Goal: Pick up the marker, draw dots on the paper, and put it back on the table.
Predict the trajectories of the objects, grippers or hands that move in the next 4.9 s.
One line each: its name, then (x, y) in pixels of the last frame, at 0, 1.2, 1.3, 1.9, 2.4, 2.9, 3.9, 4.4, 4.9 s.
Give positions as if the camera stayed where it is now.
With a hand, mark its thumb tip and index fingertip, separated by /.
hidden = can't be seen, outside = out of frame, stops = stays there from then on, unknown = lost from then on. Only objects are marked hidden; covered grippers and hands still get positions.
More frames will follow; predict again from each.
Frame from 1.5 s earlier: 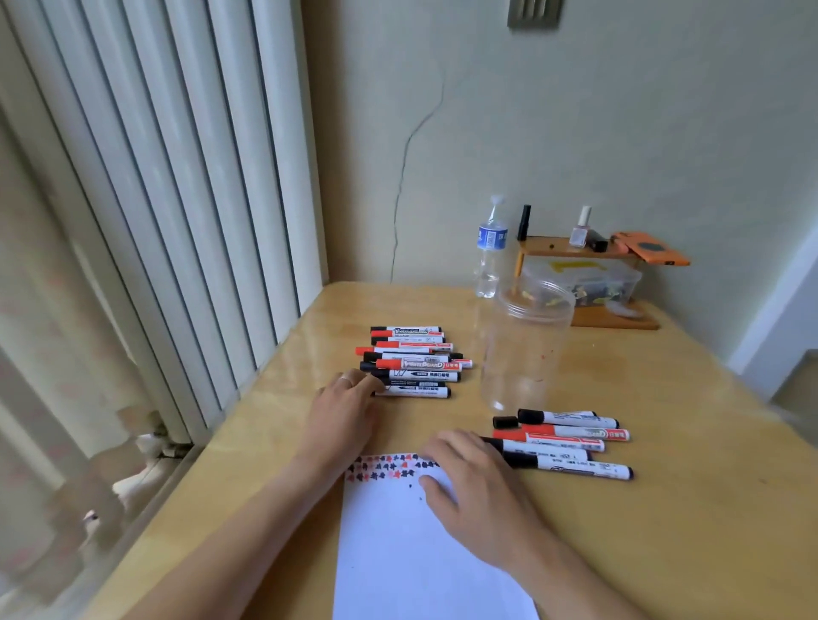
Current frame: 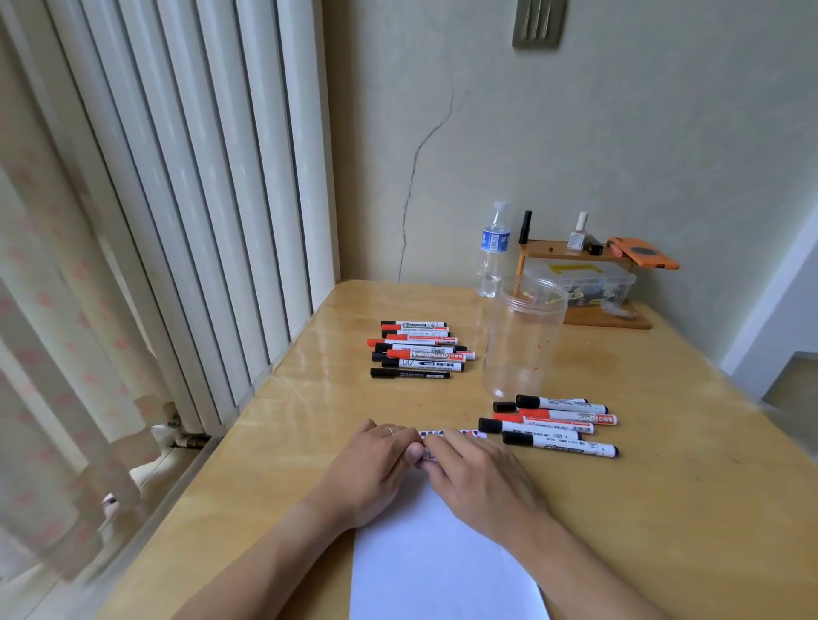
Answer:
white marker with black cap: (426, 456) (450, 425) (452, 427) (461, 441) (480, 430) (476, 430) (475, 431) stops
left hand: (422, 438)/(413, 461) (398, 412)/(403, 402) (401, 408)/(406, 398) (413, 455)/(416, 432) (416, 462)/(425, 437) (414, 465)/(424, 441) (413, 465)/(424, 442) (415, 463)/(423, 441) (391, 418)/(399, 411)
right hand: (428, 452)/(437, 457) (456, 435)/(457, 421) (458, 437)/(460, 424) (471, 431)/(442, 408) (449, 432)/(445, 432) (446, 438)/(455, 448) (443, 436)/(452, 446) (444, 439)/(453, 448) (434, 430)/(435, 432)

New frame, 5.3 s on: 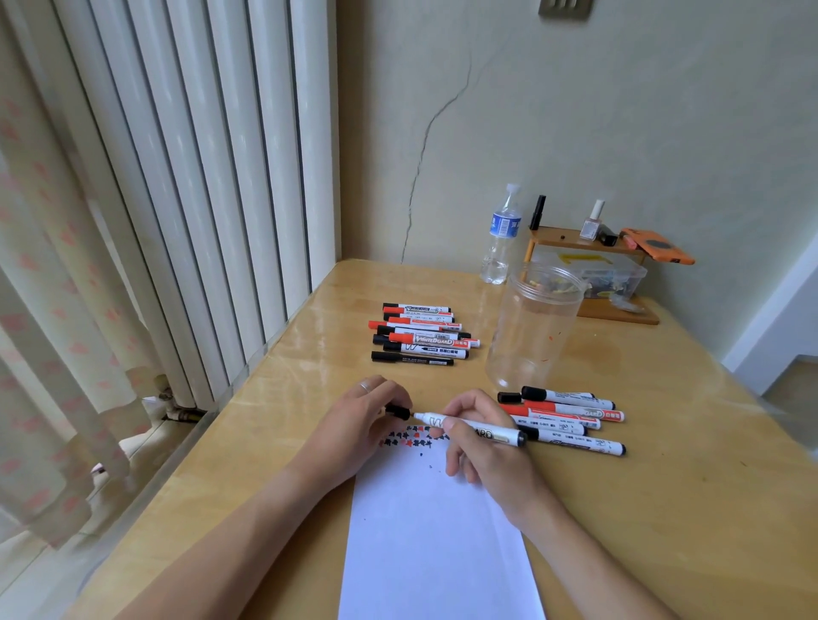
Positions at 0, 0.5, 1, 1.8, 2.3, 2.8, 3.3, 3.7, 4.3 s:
white marker with black cap: (470, 428) (459, 427) (468, 421) (441, 428) (430, 429) (426, 430) (467, 406) (513, 408) (514, 410)
left hand: (395, 418)/(405, 408) (402, 422)/(413, 413) (411, 428)/(416, 415) (412, 415)/(416, 411) (410, 415)/(402, 424) (411, 424)/(404, 427) (406, 419)/(414, 409) (414, 438)/(428, 437) (412, 432)/(425, 436)
right hand: (448, 421)/(447, 421) (436, 431)/(435, 422) (447, 424)/(445, 420) (440, 437)/(445, 430) (433, 431)/(444, 429) (433, 428)/(445, 437) (486, 418)/(478, 406) (532, 424)/(522, 406) (542, 427)/(532, 410)

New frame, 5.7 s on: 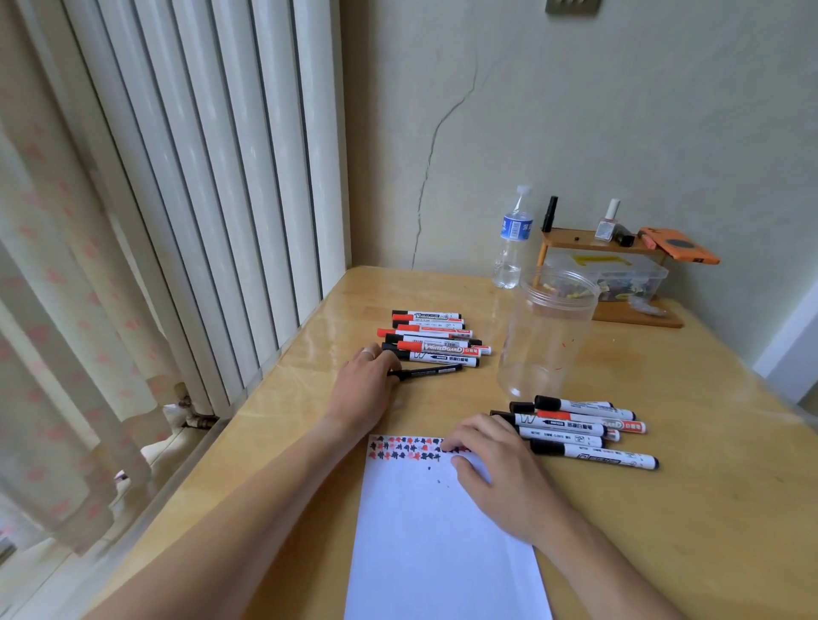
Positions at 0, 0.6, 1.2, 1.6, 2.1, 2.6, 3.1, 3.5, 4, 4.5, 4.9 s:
thin black marker: (426, 372) (432, 440) (443, 450) (439, 452) (442, 450) (464, 410) (498, 417) (499, 432) (488, 438) stops
left hand: (392, 372)/(397, 363) (420, 443)/(424, 437) (429, 438)/(428, 444) (429, 438)/(420, 446) (426, 435)/(417, 444) (400, 409)/(396, 404) (406, 427)/(406, 414) (417, 440)/(405, 411) stops
right hand: (458, 456)/(445, 453) (446, 451)/(449, 437) (445, 453)/(445, 452) (442, 458)/(437, 452) (441, 456)/(448, 449) (478, 434)/(445, 408) (458, 422)/(459, 448) (451, 434)/(463, 442) (448, 444)/(467, 453) stops

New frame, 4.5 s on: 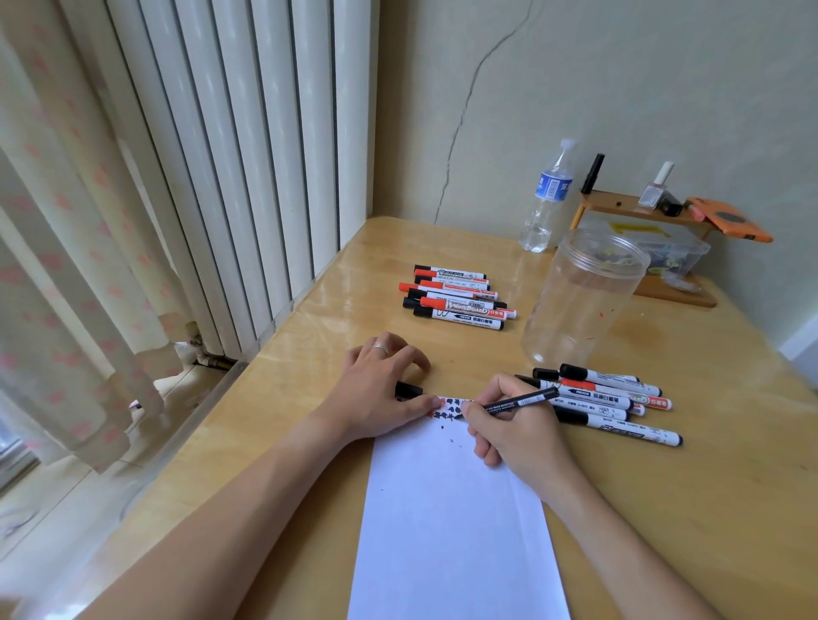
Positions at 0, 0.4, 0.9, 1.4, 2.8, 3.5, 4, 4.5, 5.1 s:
thin black marker: (514, 403) (514, 402) (517, 402) (520, 402) (471, 407) (469, 414) (569, 374) (584, 382) (584, 382)
left hand: (442, 394)/(428, 364) (437, 392)/(428, 363) (410, 379)/(423, 363) (419, 385)/(437, 379) (441, 405)/(452, 394) (451, 410)/(456, 395) (432, 388)/(437, 394) (426, 386)/(436, 388) (437, 318)/(443, 289)
right hand: (468, 405)/(487, 415) (469, 403)/(487, 414) (469, 404)/(488, 415) (470, 397)/(479, 398) (467, 414)/(477, 415) (484, 413)/(478, 420) (589, 383)/(584, 378) (461, 418)/(454, 406) (460, 417)/(453, 408)

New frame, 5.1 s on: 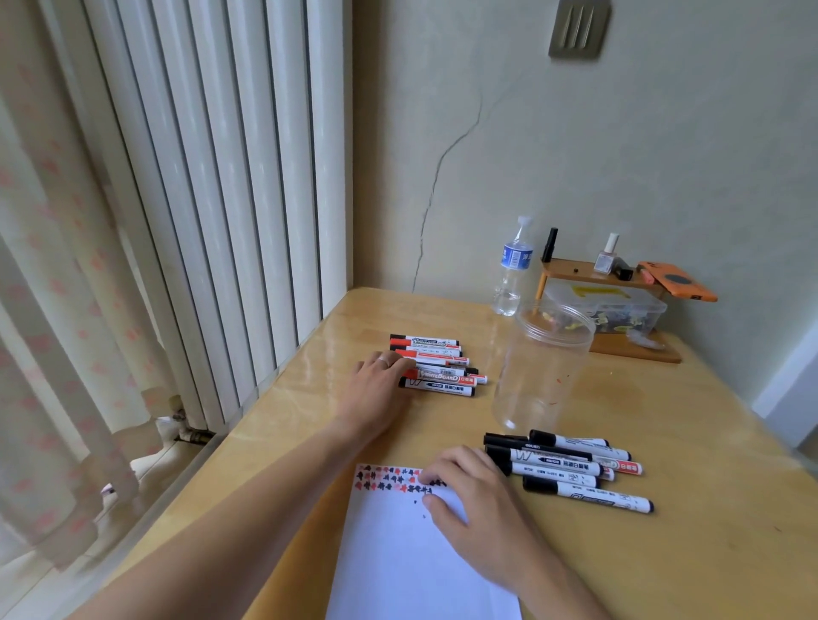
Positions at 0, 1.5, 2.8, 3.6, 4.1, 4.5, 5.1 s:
white marker with red cap: (444, 376) (416, 489) (466, 475) (494, 472) (486, 474) stops
left hand: (409, 388)/(414, 359) (409, 479)/(402, 486) (382, 470)/(397, 454) (384, 468)/(395, 451) (399, 490)/(427, 467) (405, 498)/(429, 467) (406, 498)/(430, 467)
right hand: (427, 493)/(422, 483) (422, 492)/(423, 485) (477, 463)/(453, 435) (456, 475)/(463, 482) (451, 478)/(459, 486) stops

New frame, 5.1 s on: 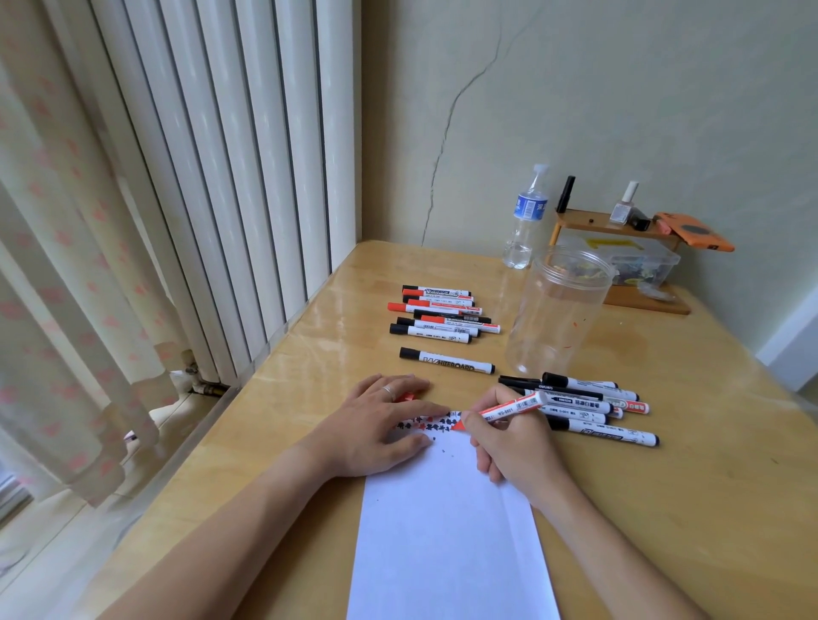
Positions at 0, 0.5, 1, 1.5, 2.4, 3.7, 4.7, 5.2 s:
white marker with red cap: (502, 410) (502, 411) (501, 412) (463, 416) (455, 429) (550, 406) (567, 411) (567, 411)
left hand: (427, 431)/(448, 404) (422, 424)/(439, 382) (401, 399)/(415, 392) (410, 405)/(422, 399) (425, 422)/(431, 411) (406, 391)/(414, 393) (409, 392)/(416, 391) (400, 346)/(398, 345)
right hand: (468, 414)/(477, 422) (471, 418)/(478, 423) (478, 403)/(475, 399) (455, 414)/(454, 396) (446, 439)/(463, 433) (568, 420)/(556, 396) (455, 430)/(455, 429) (458, 429)/(454, 427)

